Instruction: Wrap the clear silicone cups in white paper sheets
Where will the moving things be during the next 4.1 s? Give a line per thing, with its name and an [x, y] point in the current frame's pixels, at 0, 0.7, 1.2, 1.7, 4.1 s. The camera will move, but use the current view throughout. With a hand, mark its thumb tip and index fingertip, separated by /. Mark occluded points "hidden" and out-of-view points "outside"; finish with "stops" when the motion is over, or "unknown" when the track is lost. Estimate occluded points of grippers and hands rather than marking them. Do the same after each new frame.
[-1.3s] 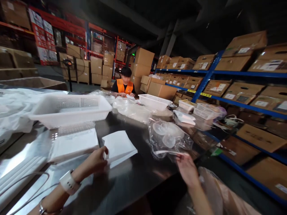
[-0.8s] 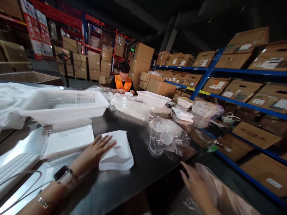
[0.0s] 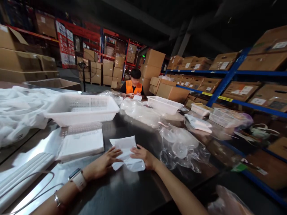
left hand: [112, 166]/[125, 162] [115, 146]/[114, 153] [111, 146]/[110, 152] [104, 152]/[105, 153] [95, 137]/[99, 132]
right hand: [135, 162]/[129, 156] [138, 145]/[140, 153] [136, 146]/[141, 154] [135, 148]/[139, 153] [128, 137]/[119, 144]

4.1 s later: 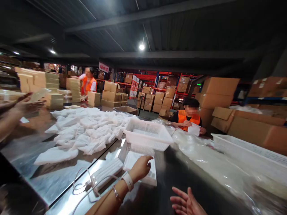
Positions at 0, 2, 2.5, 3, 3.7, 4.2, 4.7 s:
white paper pouch: hidden outside [169, 187] [171, 194] [174, 204] [178, 201] [165, 190]
left hand: [150, 165]/[153, 161] outside [164, 197]/[168, 193] unknown
right hand: [187, 186]/[172, 189] outside outside outside outside outside outside

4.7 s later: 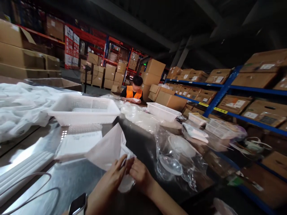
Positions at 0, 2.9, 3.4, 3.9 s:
white paper pouch: [110, 152] [122, 147] [122, 147] [123, 159]
thin white backing strip: hidden hidden [143, 157] [143, 186]
right hand: [130, 171]/[126, 174] [110, 161]/[109, 160] [139, 153]/[135, 155] unknown

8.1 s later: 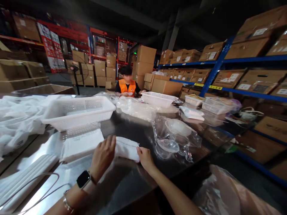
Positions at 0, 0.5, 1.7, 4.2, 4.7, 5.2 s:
white paper pouch: [126, 149] [126, 142] [122, 142] hidden hidden hidden
clear plastic bag of cups: [176, 137] [176, 137] [176, 137] [181, 135] [182, 137] [185, 139]
left hand: [113, 148]/[117, 142] [121, 151]/[124, 143] [115, 138]/[114, 136] unknown
right hand: [136, 146]/[138, 156] [123, 148]/[120, 141] [126, 145]/[130, 150] [171, 132]/[170, 132] unknown

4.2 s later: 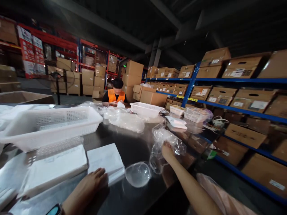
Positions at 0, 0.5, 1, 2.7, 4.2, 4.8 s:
white paper pouch: hidden [106, 163] [106, 164] [109, 154] [114, 165] [113, 168]
clear plastic bag of cups: [167, 145] [169, 148] [172, 151] stops

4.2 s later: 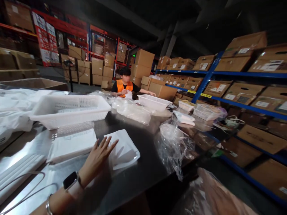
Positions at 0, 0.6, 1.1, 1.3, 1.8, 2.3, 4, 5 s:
white paper pouch: [122, 149] [120, 152] [114, 167] [115, 159] [121, 149] [118, 160] [117, 157] [118, 150]
left hand: [105, 156]/[117, 142] [109, 158]/[121, 152] [114, 143]/[112, 155] [113, 143]/[112, 154] [113, 151]/[116, 153] [106, 173]/[119, 168] unknown

